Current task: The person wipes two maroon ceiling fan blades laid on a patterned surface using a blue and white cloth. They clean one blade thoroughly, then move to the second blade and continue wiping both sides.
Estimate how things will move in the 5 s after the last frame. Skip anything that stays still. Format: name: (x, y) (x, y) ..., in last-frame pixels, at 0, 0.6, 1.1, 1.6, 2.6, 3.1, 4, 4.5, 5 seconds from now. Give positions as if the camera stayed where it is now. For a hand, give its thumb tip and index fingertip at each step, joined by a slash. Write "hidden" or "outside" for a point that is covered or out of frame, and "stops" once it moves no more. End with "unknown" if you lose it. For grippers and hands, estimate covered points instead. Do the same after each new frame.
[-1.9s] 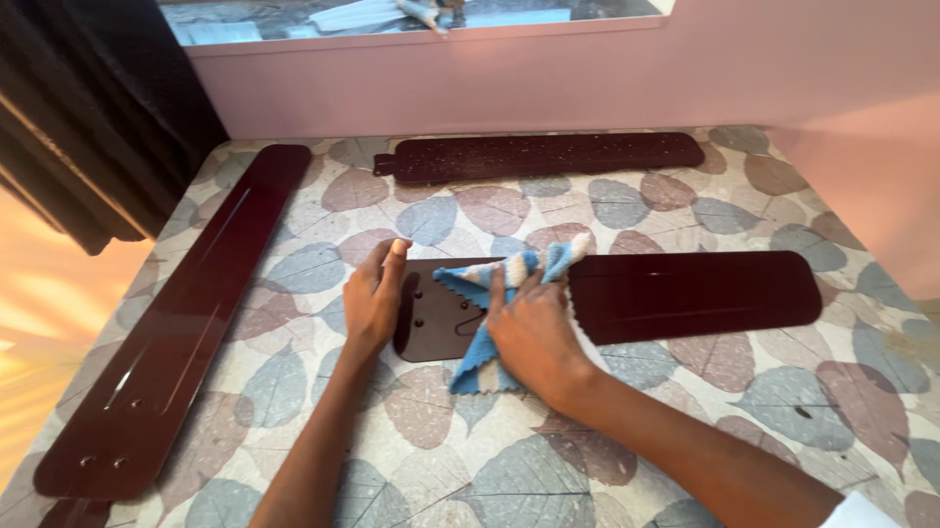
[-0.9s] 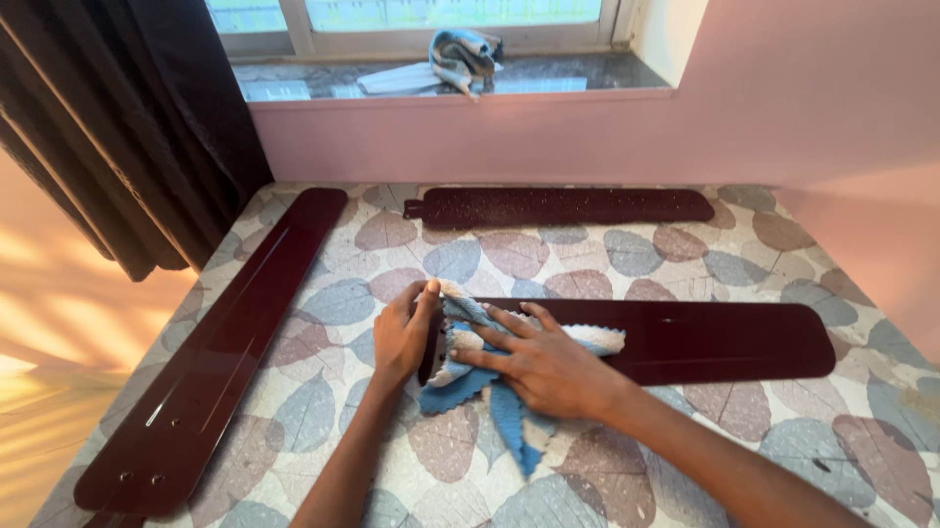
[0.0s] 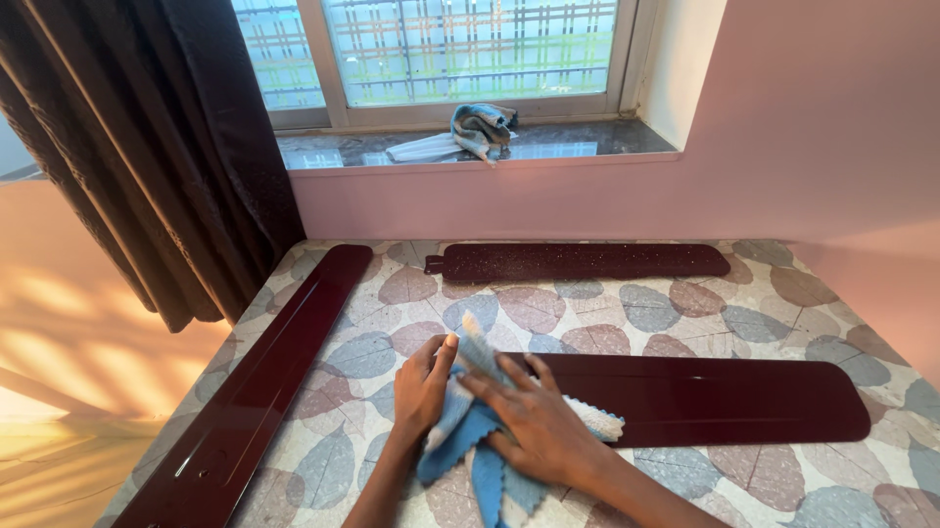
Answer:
blue and white striped cloth: (485, 417) (489, 449) (498, 431) (487, 469) (501, 445) (505, 440) (505, 442) (479, 475) (499, 453)
right hand: (481, 435)/(460, 371) (503, 467)/(460, 421) (496, 443)/(469, 385) (497, 490)/(460, 451) (515, 452)/(516, 435) (516, 437)/(512, 410) (519, 440)/(509, 409) (479, 501)/(442, 445) (488, 449)/(464, 387)

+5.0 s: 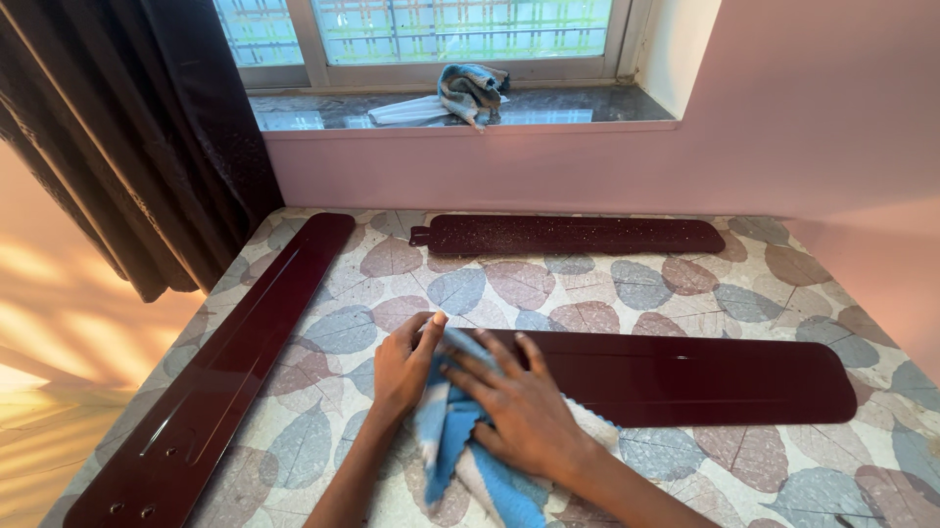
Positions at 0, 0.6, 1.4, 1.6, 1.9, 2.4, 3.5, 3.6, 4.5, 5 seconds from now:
blue and white striped cloth: (482, 431) (470, 450) (478, 441) (495, 416) (492, 419) (500, 423) (473, 395) (468, 417) (520, 421) (541, 414)
left hand: (439, 317)/(439, 319) (440, 316)/(440, 320) (440, 317)/(441, 320) (438, 317)/(441, 318) (438, 316)/(438, 317) (438, 316)/(443, 321) (420, 306)/(437, 337) (420, 305)/(436, 337) (445, 323)/(445, 326) (454, 343)/(448, 336)
right hand: (470, 427)/(446, 363) (463, 472)/(439, 412) (469, 448)/(441, 391) (486, 421)/(462, 340) (465, 411)/(457, 346) (502, 409)/(480, 366) (455, 408)/(410, 370) (460, 441)/(418, 406) (490, 470)/(469, 414) (488, 423)/(505, 415)

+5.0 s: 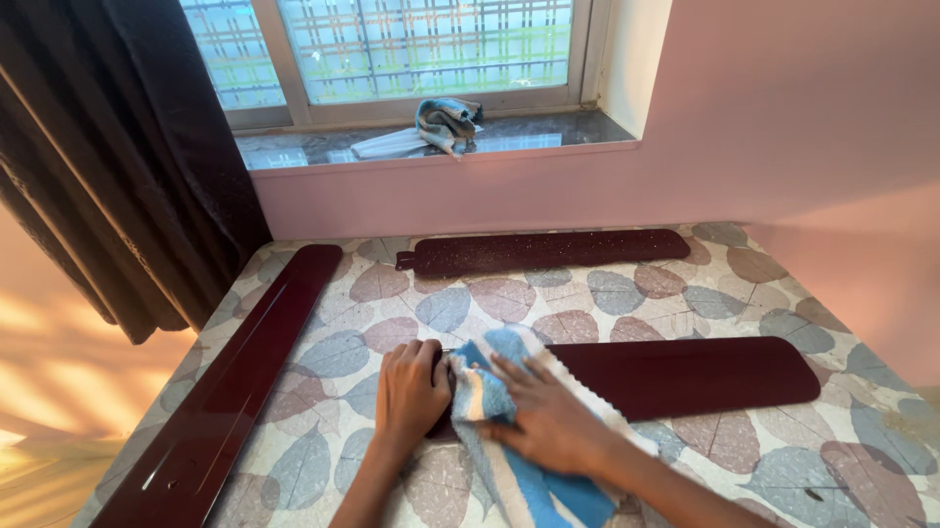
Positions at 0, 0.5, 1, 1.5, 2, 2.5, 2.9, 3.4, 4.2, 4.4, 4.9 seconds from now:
blue and white striped cloth: (529, 422) (559, 424) (593, 434) (586, 417) (667, 406) (767, 397) (666, 363) (642, 387) (603, 389) (606, 387) (739, 370)
glossy maroon fan blade: (614, 383) (611, 383) (607, 386) (615, 387) (631, 377) (637, 378) (606, 361) (547, 385) (546, 389) (545, 389) (553, 381)
left hand: (441, 362)/(436, 355) (443, 363)/(441, 355) (442, 374)/(447, 346) (452, 375)/(458, 343) (547, 363)/(560, 330) (591, 356)/(581, 335) (575, 329)/(567, 333) (514, 367)/(506, 357) (530, 384)/(509, 365) (532, 388)/(507, 358) (529, 384)/(503, 356)
right hand: (479, 435)/(495, 427) (526, 412)/(537, 425) (553, 417)/(537, 403) (552, 378)/(544, 377) (642, 367)/(658, 377) (748, 354)/(750, 361) (649, 345)/(642, 330) (646, 383)/(643, 368) (617, 391)/(610, 368) (611, 392)/(603, 361) (733, 378)/(733, 331)

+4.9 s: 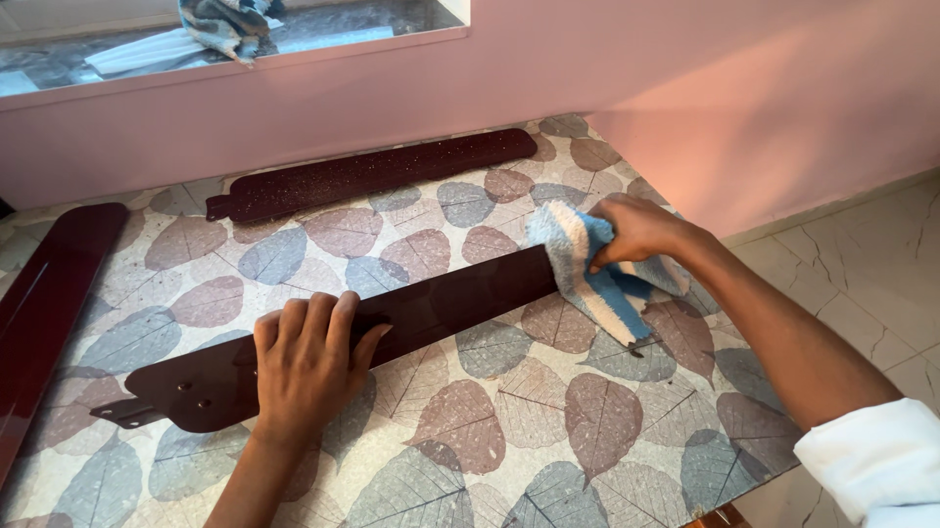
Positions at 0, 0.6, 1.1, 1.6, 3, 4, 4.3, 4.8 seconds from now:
blue and white striped cloth: (599, 267) (596, 242) (540, 289) (541, 267) (439, 297) (362, 338) (347, 328) (409, 341)
glossy maroon fan blade: (411, 317) (411, 297) (407, 306) (411, 309) stops
left hand: (385, 325)/(348, 300) (382, 304)/(339, 270) (381, 303)/(339, 280) (384, 304)/(341, 289) (351, 287)/(349, 276) (222, 228)/(235, 233) (185, 215)/(205, 219) (329, 281)/(309, 268)
right hand: (594, 275)/(593, 230) (582, 251)/(604, 229) (558, 293)/(549, 275) (535, 277)/(540, 266) (412, 312)/(383, 294) (322, 357)/(295, 345) (277, 323)/(274, 305) (376, 363)/(367, 322)

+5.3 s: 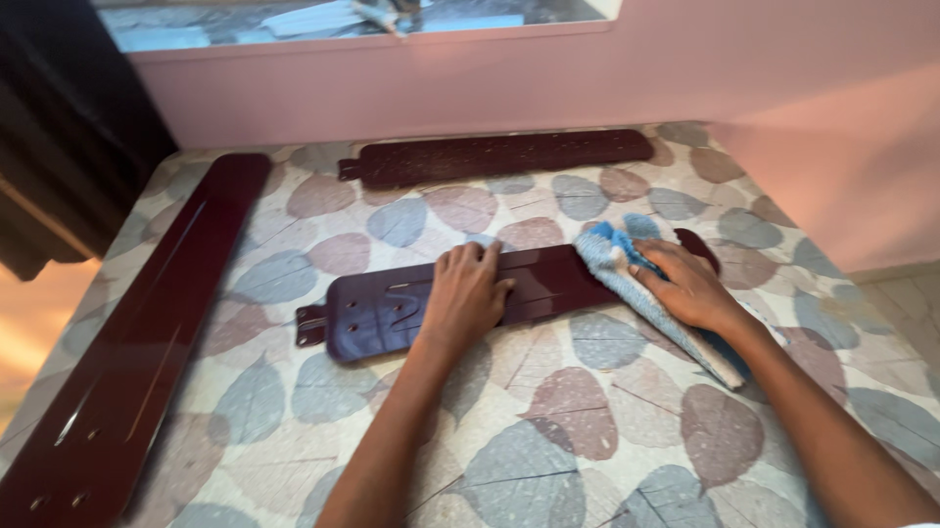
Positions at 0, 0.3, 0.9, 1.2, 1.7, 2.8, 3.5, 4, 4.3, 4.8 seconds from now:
blue and white striped cloth: (654, 290) (689, 287) (555, 302) (470, 312) (460, 319) (488, 279) (490, 278) (379, 306) (481, 242) (499, 397)
glossy maroon fan blade: (529, 286) (521, 297) (353, 280) (201, 292) (177, 322) (183, 306) stops
left hand: (513, 282)/(494, 242) (506, 271)/(494, 228) (319, 235)/(341, 211) (148, 263)/(161, 246) (137, 293)/(142, 280) (343, 189)/(342, 143) (328, 176)/(348, 137) (324, 176)/(351, 138) (317, 178)/(350, 143) (367, 216)/(359, 176)
right hand: (634, 270)/(636, 246) (685, 268)/(690, 248) (517, 280)/(518, 260) (432, 301)/(429, 275) (419, 302)/(416, 282) (460, 265)/(455, 244) (461, 264)/(455, 247) (349, 302)/(325, 306) (462, 211)/(449, 192) (524, 422)/(491, 408)

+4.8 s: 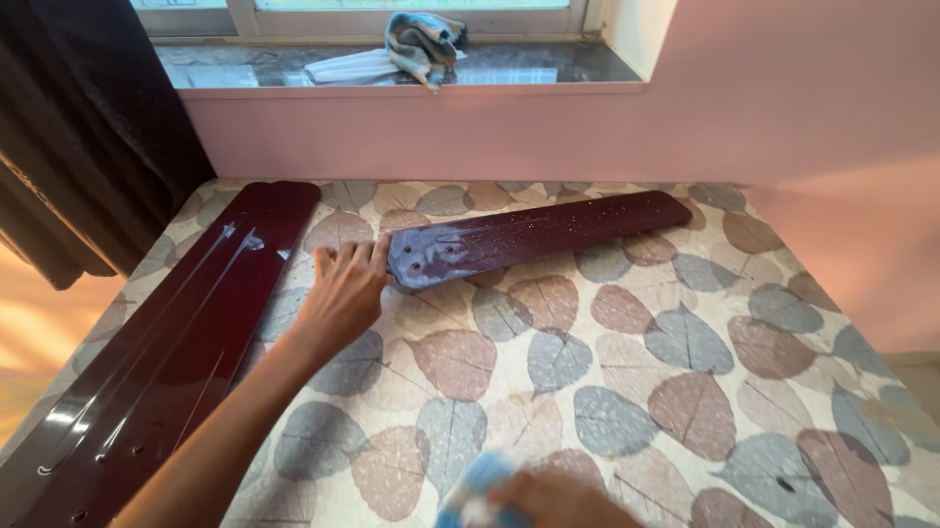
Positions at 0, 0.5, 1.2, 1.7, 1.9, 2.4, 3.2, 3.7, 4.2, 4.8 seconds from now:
blue and white striped cloth: (499, 491) (688, 424) (685, 436) (539, 430) (504, 421) (499, 413) (542, 386) (576, 378) (582, 359) (567, 362)
speckled maroon fan blade: (543, 232) (570, 285) (579, 307) (575, 297) (571, 298) (568, 294) (573, 288) stops
left hand: (384, 275)/(381, 235) (414, 383)/(420, 330) (405, 375)/(415, 343) (399, 396)/(409, 352) (401, 399)/(411, 353) (404, 395)/(408, 352) (422, 400)/(432, 385) (444, 401)/(429, 391) stops
right hand: (524, 525)/(489, 504) (662, 385)/(631, 353) (657, 394)/(627, 358) (521, 401)/(485, 399) (472, 393)/(436, 386) (449, 412)/(434, 382) (493, 348)/(483, 326) (512, 342)/(512, 322) (519, 313)/(509, 302) (489, 316)/(480, 312)

